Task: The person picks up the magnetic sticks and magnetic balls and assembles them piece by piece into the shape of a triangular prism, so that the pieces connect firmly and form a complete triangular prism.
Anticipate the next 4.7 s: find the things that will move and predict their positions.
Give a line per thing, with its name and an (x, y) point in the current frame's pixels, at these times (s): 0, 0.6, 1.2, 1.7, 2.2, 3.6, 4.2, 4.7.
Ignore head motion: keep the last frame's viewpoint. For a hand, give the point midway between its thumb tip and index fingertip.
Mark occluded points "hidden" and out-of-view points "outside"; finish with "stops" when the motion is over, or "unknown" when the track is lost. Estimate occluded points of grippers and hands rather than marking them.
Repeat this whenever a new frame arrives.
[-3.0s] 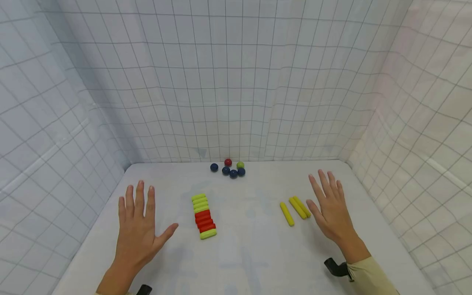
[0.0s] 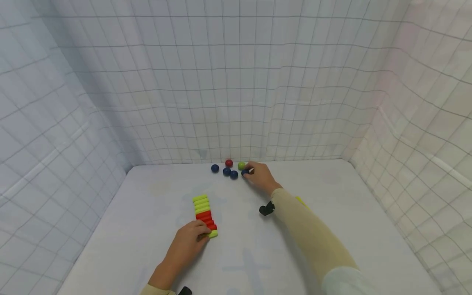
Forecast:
dark blue magnetic ball: (245, 173) (249, 178) (250, 197) (249, 215) stops
lime green magnetic stick: (212, 234) (212, 234) (212, 234) (211, 231) (211, 233) (234, 215) (238, 220) (238, 220)
left hand: (202, 237) (202, 238) (202, 237) (201, 234) (202, 235) (226, 217) (230, 220) (231, 219)
right hand: (236, 172) (241, 179) (243, 198) (241, 215) stops

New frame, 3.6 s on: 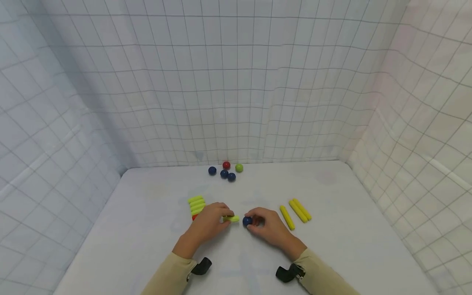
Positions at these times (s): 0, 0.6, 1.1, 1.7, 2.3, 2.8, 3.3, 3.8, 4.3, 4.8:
dark blue magnetic ball: (232, 177) (232, 177) (232, 177) (232, 177) (232, 177) (232, 177) (233, 178) (233, 178) (234, 181) (231, 187)
left hand: (224, 220) (228, 223) (229, 223) (220, 198) (222, 177) (225, 177) (225, 178) (225, 177) (227, 181) (226, 185)

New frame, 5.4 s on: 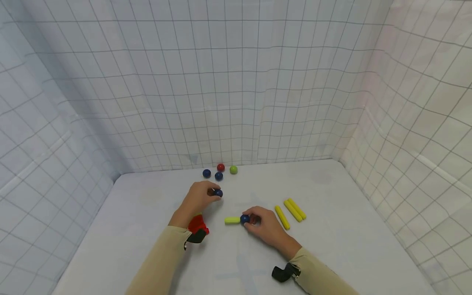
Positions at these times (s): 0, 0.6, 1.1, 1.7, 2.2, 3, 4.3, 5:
dark blue magnetic ball: (218, 193) (213, 205) (216, 214) (222, 216) (222, 214) (223, 209) stops
red magnetic stick: (205, 232) (205, 232) (205, 232) (205, 232) (205, 232) (205, 232) (211, 235) (223, 218)
left hand: (213, 194) (208, 205) (210, 214) (216, 217) (217, 215) (204, 219) (201, 236) (218, 220)

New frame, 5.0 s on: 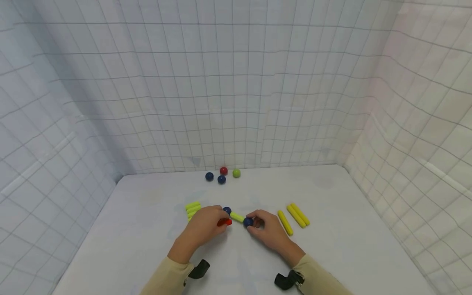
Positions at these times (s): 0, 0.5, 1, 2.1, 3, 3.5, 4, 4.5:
red magnetic stick: (226, 222) (237, 223) (239, 228) (240, 230) (239, 226) stops
left hand: (220, 224) (231, 224) (234, 229) (235, 231) (235, 227) (234, 228) (234, 226) (230, 219)

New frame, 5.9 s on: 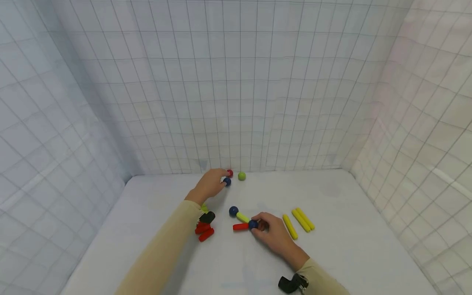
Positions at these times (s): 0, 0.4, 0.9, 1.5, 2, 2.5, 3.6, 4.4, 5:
dark blue magnetic ball: (227, 182) (228, 183) (227, 190) (226, 189) (228, 190) (225, 203) (226, 219) (229, 225) (228, 225)
left hand: (220, 180) (220, 183) (221, 190) (221, 190) (222, 191) (219, 203) (221, 219) (222, 225) (218, 220)

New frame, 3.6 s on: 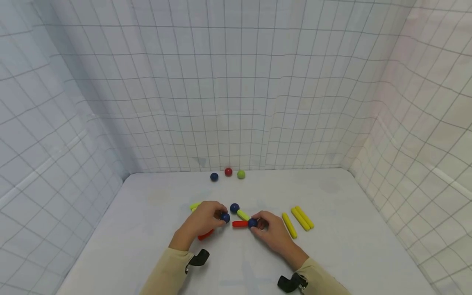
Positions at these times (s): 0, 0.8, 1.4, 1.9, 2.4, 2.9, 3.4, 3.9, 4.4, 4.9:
lime green magnetic stick: (197, 206) (197, 206) (197, 206) (197, 206) (197, 205) (191, 207) (184, 210) (209, 205) (227, 207) (229, 209)
left hand: (220, 218) (221, 224) (217, 219) (191, 200) (188, 205) (184, 206) (178, 211) (203, 206) (222, 207) (222, 212)

